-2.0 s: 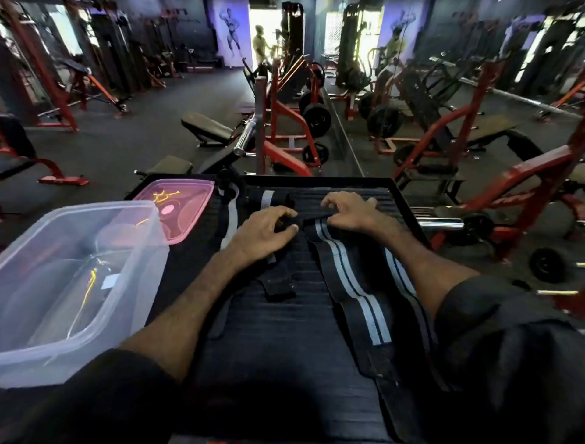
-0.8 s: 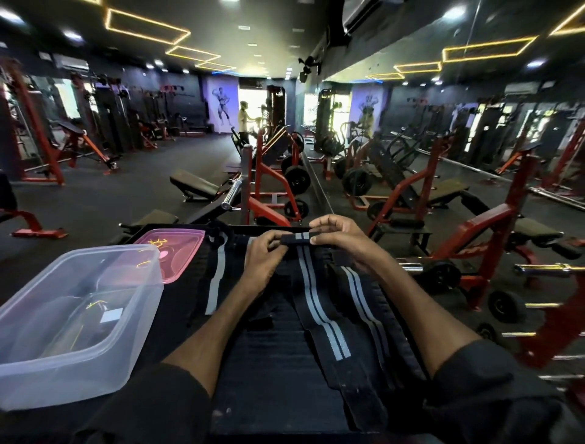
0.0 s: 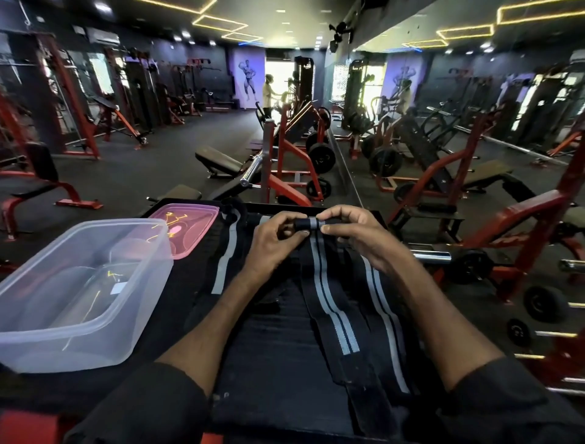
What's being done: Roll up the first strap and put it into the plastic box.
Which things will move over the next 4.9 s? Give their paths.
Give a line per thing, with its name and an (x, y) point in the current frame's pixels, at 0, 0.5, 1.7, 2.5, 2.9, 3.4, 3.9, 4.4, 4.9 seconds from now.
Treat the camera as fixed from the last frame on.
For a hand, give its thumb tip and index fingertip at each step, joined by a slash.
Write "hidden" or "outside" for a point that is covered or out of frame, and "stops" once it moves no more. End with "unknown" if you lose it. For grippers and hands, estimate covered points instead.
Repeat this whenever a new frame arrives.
black wrist strap with two grey stripes: (329, 307) (332, 311) (338, 314) (331, 307) (325, 303) (319, 303) (324, 300) (314, 287) (319, 281)
left hand: (306, 234)/(306, 218) (310, 242)/(310, 226) (318, 254)/(316, 235) (320, 255)/(314, 236) (312, 267)/(310, 247) (312, 268)/(311, 256) (315, 279)/(309, 260) (317, 268)/(309, 243) (319, 263)/(309, 239)
right hand: (323, 233)/(320, 221) (324, 234)/(320, 227) (324, 242)/(323, 240) (327, 238)/(321, 243) (323, 258)/(323, 245) (325, 280)/(323, 260) (326, 260)/(321, 244) (322, 243)/(316, 248) (322, 252)/(320, 243)

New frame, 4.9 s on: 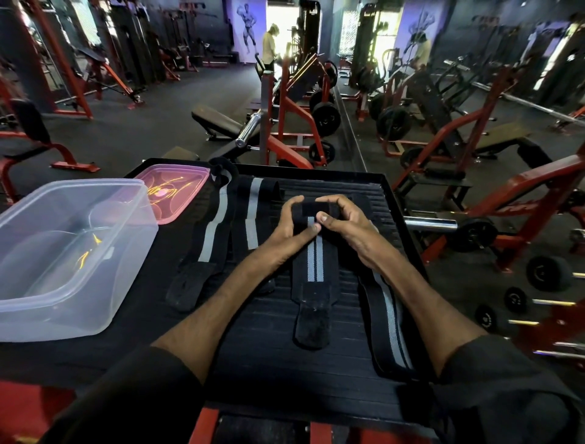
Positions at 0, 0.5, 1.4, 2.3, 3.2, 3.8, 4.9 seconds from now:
black wrist strap with two grey stripes: (314, 249) (318, 242) (315, 232) (312, 223) (317, 214) (323, 219) (285, 214)
left hand: (315, 230)/(305, 204) (317, 242)/(308, 211) (315, 245)/(308, 213) (308, 206)/(310, 203) (316, 236)/(309, 201) (320, 233)/(315, 212) (293, 239)/(278, 203)
right hand: (318, 218)/(317, 208) (327, 205)/(318, 204) (325, 218)/(317, 201) (317, 217)/(313, 204) (326, 205)/(316, 207) (335, 226)/(331, 189) (289, 227)/(295, 201)

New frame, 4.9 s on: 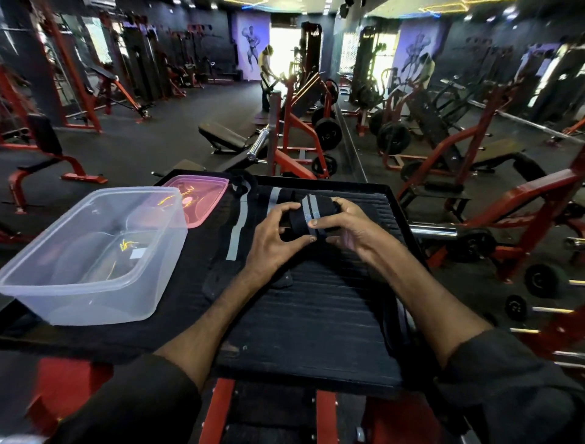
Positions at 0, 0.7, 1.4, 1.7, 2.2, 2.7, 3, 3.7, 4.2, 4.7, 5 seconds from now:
black wrist strap with two grey stripes: (312, 215) (304, 241) (301, 249) stops
black wrist strap with two grey stripes: (399, 311) (399, 311) (399, 311) (394, 290) (383, 231) (345, 171) (358, 150) (336, 289) (342, 293) (410, 303) (409, 317)
left hand: (314, 239)/(300, 208) (277, 217)/(283, 207) (319, 206)/(325, 195) (381, 232)/(394, 227) (373, 212)/(378, 188) (371, 30)/(365, 29) outside (368, 206)/(354, 213) (370, 210)/(367, 212) (411, 222)/(413, 212) (413, 235)/(411, 235)
right hand: (310, 228)/(314, 207) (297, 256)/(318, 221) (354, 260)/(358, 238) (434, 354)/(414, 327) (387, 213)/(393, 213) (409, 7)/outside outside (374, 215)/(367, 196) (382, 192)/(369, 202) (417, 207)/(413, 207) (418, 239)/(417, 235)

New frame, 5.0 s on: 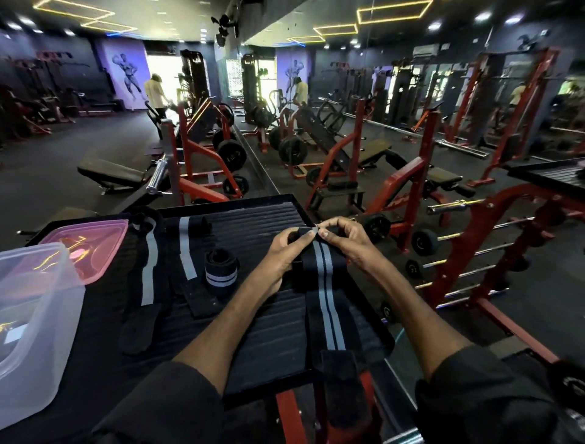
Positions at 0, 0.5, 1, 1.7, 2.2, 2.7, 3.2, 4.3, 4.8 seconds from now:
black wrist strap with two grey stripes: (327, 302) (329, 304) (328, 307) (329, 308) (328, 308) (327, 308) (320, 309) (327, 296) (323, 289)
left hand: (314, 232)/(314, 232) (314, 252)/(310, 236) (315, 247)/(315, 233) (321, 250)/(316, 230) (317, 250)/(316, 239) (317, 260)/(313, 239) (315, 264)/(319, 256) (311, 254)/(310, 244) (316, 268)/(311, 242)
right hand: (320, 235)/(319, 231) (328, 237)/(325, 229) (327, 236)/(323, 233) (325, 228)/(321, 230) (324, 247)/(323, 236) (324, 236)/(315, 242) (322, 250)/(321, 245) (325, 246)/(322, 244) (325, 238)/(317, 244)

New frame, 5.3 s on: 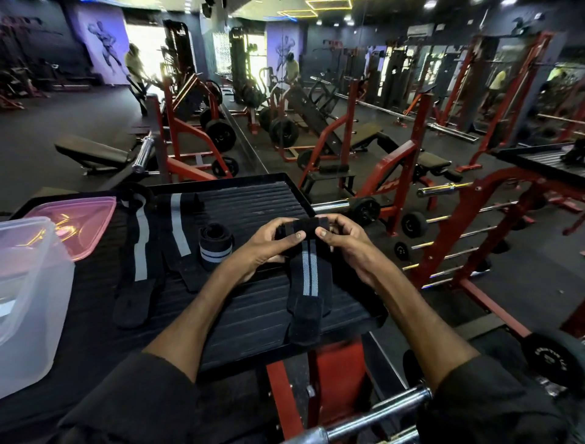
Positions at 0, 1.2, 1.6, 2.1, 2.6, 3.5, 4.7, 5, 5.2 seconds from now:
black wrist strap with two grey stripes: (309, 261) (303, 268) (301, 261) (300, 256) (299, 259) (299, 244) (254, 244) (253, 240) (250, 233)
left hand: (305, 237)/(302, 225) (298, 283)/(297, 254) (299, 276)/(297, 241) (299, 268)/(298, 253) (302, 283)/(294, 246) (300, 271)/(289, 232) (228, 261)/(209, 231) (226, 265)/(213, 236) (222, 256)/(203, 227)
right hand: (315, 233)/(314, 225) (317, 284)/(304, 253) (307, 250)/(305, 254) (314, 269)/(303, 238) (301, 256)/(298, 247) (310, 254)/(299, 233) (244, 263)/(252, 225) (240, 262)/(249, 225) (238, 252)/(246, 212)

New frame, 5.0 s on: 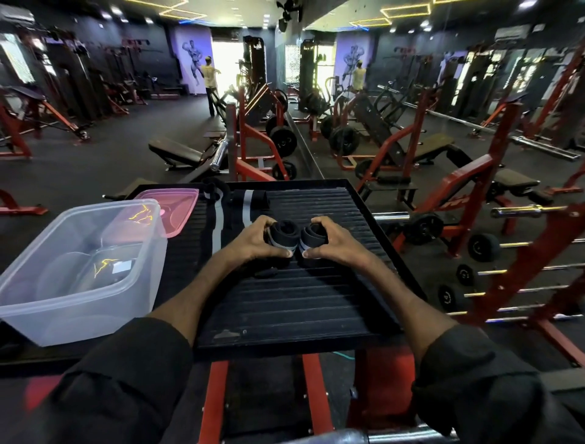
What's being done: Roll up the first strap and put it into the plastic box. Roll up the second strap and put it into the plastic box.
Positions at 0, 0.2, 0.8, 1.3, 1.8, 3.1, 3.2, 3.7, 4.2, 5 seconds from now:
black wrist strap with two grey stripes: (284, 238) (278, 232) (120, 203) (27, 274) (65, 295) (60, 300) stops
black wrist strap with two grey stripes: (314, 238) (312, 231) (163, 184) (90, 260) (117, 284) stops
black wrist strap with one grey stripe: (247, 213) (247, 213) (247, 213) (247, 213) (247, 213) (250, 234) (250, 236) (285, 269) (282, 265) (289, 276)
left hand: (288, 257)/(278, 230) (286, 248)/(271, 220) (130, 219)/(109, 203) (29, 298)/(17, 266) (62, 295)/(42, 293) (218, 221)/(218, 215) (219, 219)/(218, 214) (228, 226)/(229, 216) (244, 225)/(254, 233) (282, 216)/(282, 205)
right hand: (301, 256)/(311, 224) (301, 246)/(310, 211) (149, 208)/(147, 174) (97, 276)/(86, 243) (127, 285)/(106, 283) (253, 244)/(263, 237) (260, 243)/(262, 234) (292, 235)/(292, 223) (270, 223)/(269, 212) (299, 194)/(298, 190)

